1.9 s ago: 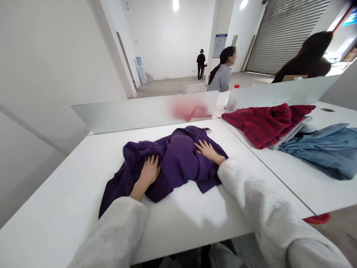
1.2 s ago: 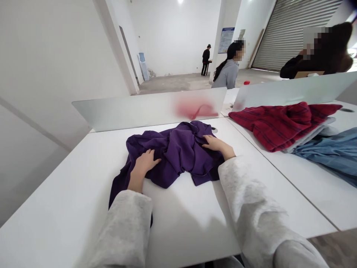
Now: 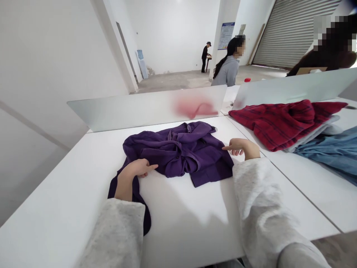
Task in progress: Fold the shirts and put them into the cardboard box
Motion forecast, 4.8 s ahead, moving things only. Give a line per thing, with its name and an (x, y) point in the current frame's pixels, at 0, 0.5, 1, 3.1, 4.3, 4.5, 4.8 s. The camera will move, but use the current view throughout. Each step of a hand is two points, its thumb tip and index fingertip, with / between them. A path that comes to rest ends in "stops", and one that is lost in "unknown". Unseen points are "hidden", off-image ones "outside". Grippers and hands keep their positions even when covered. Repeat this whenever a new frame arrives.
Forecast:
purple button-up shirt: (173, 153) (177, 151) (170, 162) (190, 208) (188, 191) (191, 192) (191, 193)
left hand: (158, 168)/(148, 175) (148, 142)/(150, 149) unknown
right hand: (223, 149)/(231, 155) (222, 126)/(218, 127) (252, 140)/(253, 133) (259, 184)/(250, 178) (200, 141)/(200, 142) (207, 138)/(206, 139) (206, 137)/(205, 138)

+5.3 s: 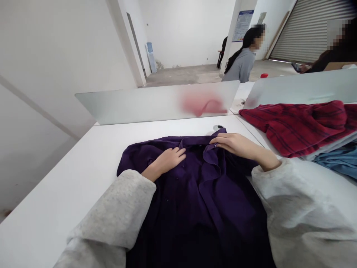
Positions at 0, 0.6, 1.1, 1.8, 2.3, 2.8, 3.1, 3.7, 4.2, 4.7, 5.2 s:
purple button-up shirt: (191, 197) (192, 198) (186, 178) (190, 186) (188, 192) (188, 194) (190, 190) (189, 191) (190, 189) (191, 189) (193, 188)
left hand: (179, 159)/(184, 158) (171, 149)/(173, 151) (156, 107)/(155, 96) (129, 227)/(142, 213) (146, 196)/(143, 196) (147, 204)/(148, 193) (143, 193)/(138, 201) outside (68, 232)/(60, 228) outside/(35, 250) (63, 216)/(60, 207)
right hand: (216, 144)/(210, 144) (225, 158)/(218, 161) (199, 112)/(194, 102) (196, 154)/(195, 144) (200, 140)/(199, 133) (184, 169)/(178, 159) (184, 185)/(175, 175) unknown

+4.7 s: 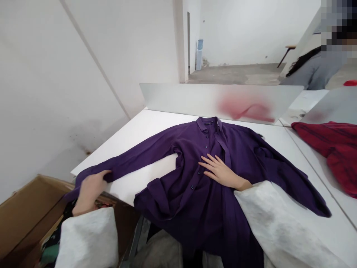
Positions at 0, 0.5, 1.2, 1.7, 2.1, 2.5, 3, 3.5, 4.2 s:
purple button-up shirt: (209, 180) (210, 180) (206, 178) (200, 174) (198, 175) (195, 174) (202, 176) stops
left hand: (99, 179)/(106, 172) (120, 160)/(119, 155) (149, 151)/(149, 143) (146, 148)/(146, 141) (146, 147)/(146, 142) (145, 146)/(146, 142) (151, 177)/(157, 171) (143, 259)/(144, 260) (144, 218)/(142, 215)
right hand: (204, 173)/(198, 164) (205, 174)/(199, 164) (203, 166)/(198, 158) (183, 135)/(191, 128) (184, 131)/(193, 126) (192, 143)/(191, 139) (197, 155)/(194, 150) (198, 155)/(194, 150) (205, 152)/(201, 150)

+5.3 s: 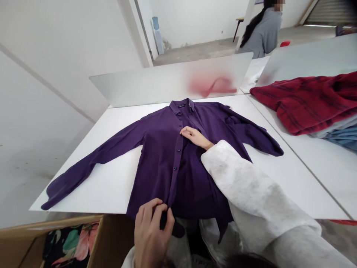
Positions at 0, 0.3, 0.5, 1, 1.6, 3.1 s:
purple button-up shirt: (183, 158) (183, 161) (183, 160) (179, 162) (186, 161) (190, 165)
left hand: (169, 209)/(170, 208) (194, 218)/(197, 216) (192, 219)/(196, 221) (204, 217)/(208, 218) (230, 227)/(230, 213) (195, 221)/(196, 207)
right hand: (183, 133)/(181, 133) (185, 133)/(184, 132) (187, 133)/(183, 131) (200, 112)/(193, 100) (288, 224)/(272, 204) (283, 227)/(284, 211)

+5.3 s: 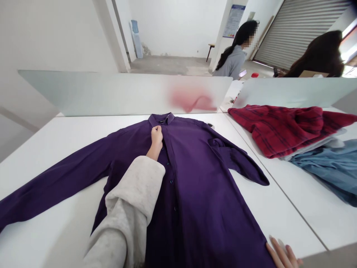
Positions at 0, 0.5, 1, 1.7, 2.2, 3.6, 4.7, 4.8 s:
left hand: (162, 124)/(164, 124) (175, 138)/(171, 128) (167, 138)/(165, 128) (161, 131)/(164, 126) (173, 136)/(170, 129) stops
right hand: (273, 257)/(278, 236) (269, 267)/(270, 243) unknown

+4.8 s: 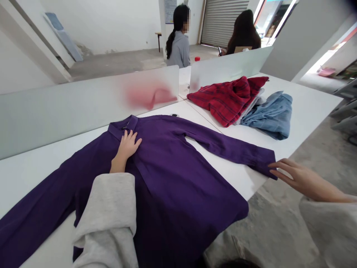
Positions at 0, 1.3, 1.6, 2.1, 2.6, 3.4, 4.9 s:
purple button-up shirt: (153, 182) (152, 186) (152, 187) (152, 187) (152, 187) (147, 191) (143, 188)
left hand: (140, 139)/(137, 133) (215, 228)/(218, 199) (196, 192)/(201, 177) (197, 193)/(195, 173) (211, 213)/(207, 184) (152, 172)/(150, 173) (157, 193)/(157, 186)

